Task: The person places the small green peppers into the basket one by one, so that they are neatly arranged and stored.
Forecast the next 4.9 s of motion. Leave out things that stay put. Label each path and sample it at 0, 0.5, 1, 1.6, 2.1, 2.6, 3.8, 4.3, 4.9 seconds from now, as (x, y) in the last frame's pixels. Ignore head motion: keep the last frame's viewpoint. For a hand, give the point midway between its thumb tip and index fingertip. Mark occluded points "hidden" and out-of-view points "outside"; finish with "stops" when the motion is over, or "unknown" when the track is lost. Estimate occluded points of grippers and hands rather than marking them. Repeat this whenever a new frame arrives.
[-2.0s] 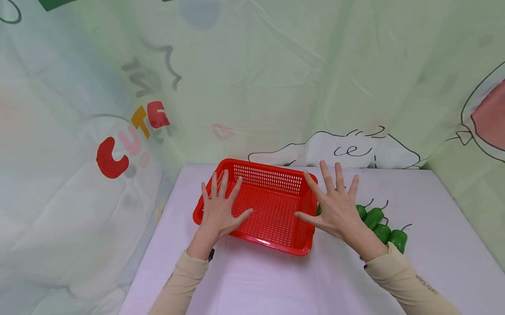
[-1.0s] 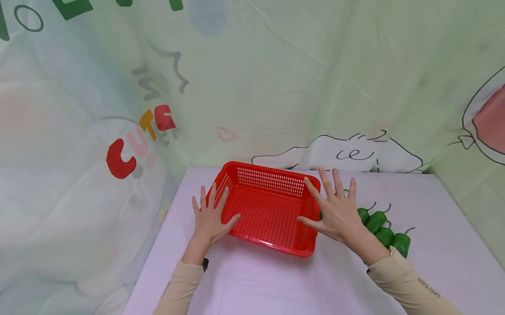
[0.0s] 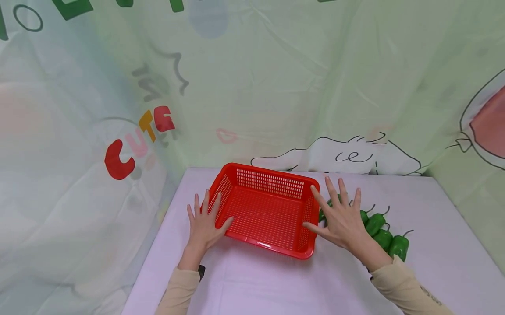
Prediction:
small green pepper: (398, 249) (398, 249) (398, 249) (398, 249) (398, 249) (384, 249) (382, 248) (377, 248) (363, 248)
right hand: (320, 205) (337, 205) (371, 201) (397, 219) (413, 239) (408, 245) (411, 228) (405, 221) (393, 215)

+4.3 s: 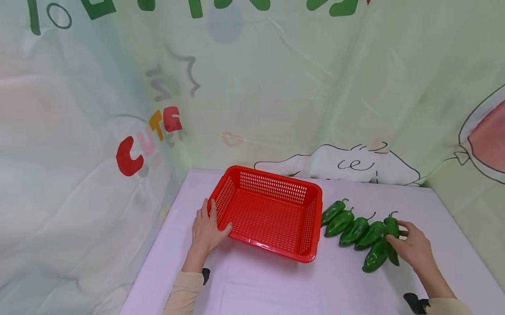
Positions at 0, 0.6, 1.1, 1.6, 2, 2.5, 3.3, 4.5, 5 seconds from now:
small green pepper: (391, 238) (379, 232) (364, 221) (344, 212) (324, 206) (304, 205) (276, 203) (243, 206) (237, 205)
right hand: (406, 228) (394, 221) (380, 212) (360, 203) (339, 196) (318, 193) (291, 190) (259, 195) (255, 195)

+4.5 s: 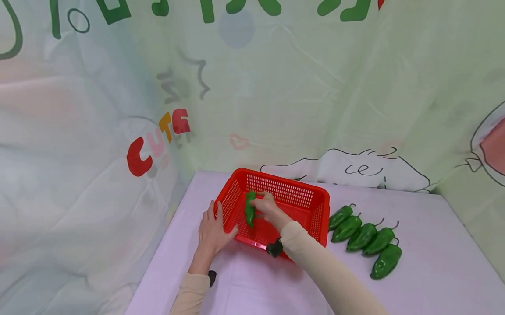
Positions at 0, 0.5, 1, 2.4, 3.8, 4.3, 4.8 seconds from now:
small green pepper: (250, 208) (244, 208) (240, 212) stops
right hand: (266, 198) (261, 198) (255, 203) (251, 204) (283, 197) (296, 199) (310, 207)

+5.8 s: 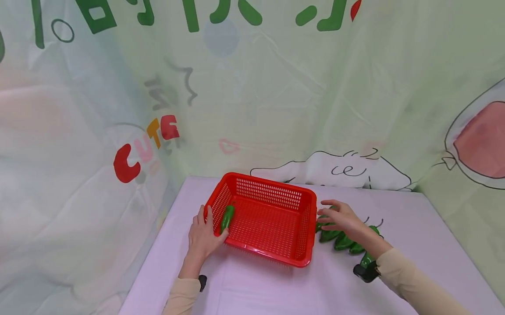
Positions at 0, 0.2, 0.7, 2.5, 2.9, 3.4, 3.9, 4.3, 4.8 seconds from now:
small green pepper: (368, 259) (368, 259) (368, 259) (371, 259) (369, 258) (372, 254) (369, 248) (358, 241) (335, 229)
right hand: (332, 206) (343, 209) (378, 221) (389, 245) (389, 244) (393, 239) (391, 231) (381, 223) (357, 210)

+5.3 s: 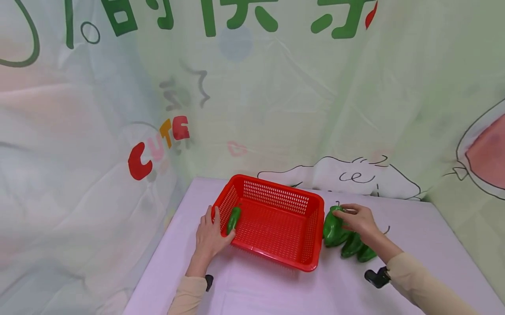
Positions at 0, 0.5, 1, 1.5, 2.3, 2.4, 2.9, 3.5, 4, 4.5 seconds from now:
small green pepper: (332, 224) (319, 221) (296, 216) (274, 210) (252, 213) (251, 214) (245, 218) (242, 222) (245, 225) (245, 226)
right hand: (349, 210) (334, 205) (310, 200) (288, 194) (266, 198) (265, 199) (260, 202) (257, 207) (259, 210) (259, 213)

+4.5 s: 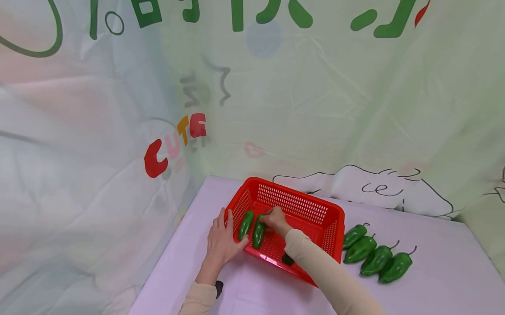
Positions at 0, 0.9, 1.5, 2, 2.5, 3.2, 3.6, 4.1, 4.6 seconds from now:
right hand: (273, 219) (278, 215) (294, 208) (310, 208) (329, 211) (360, 215) (383, 228) (410, 247) (422, 260)

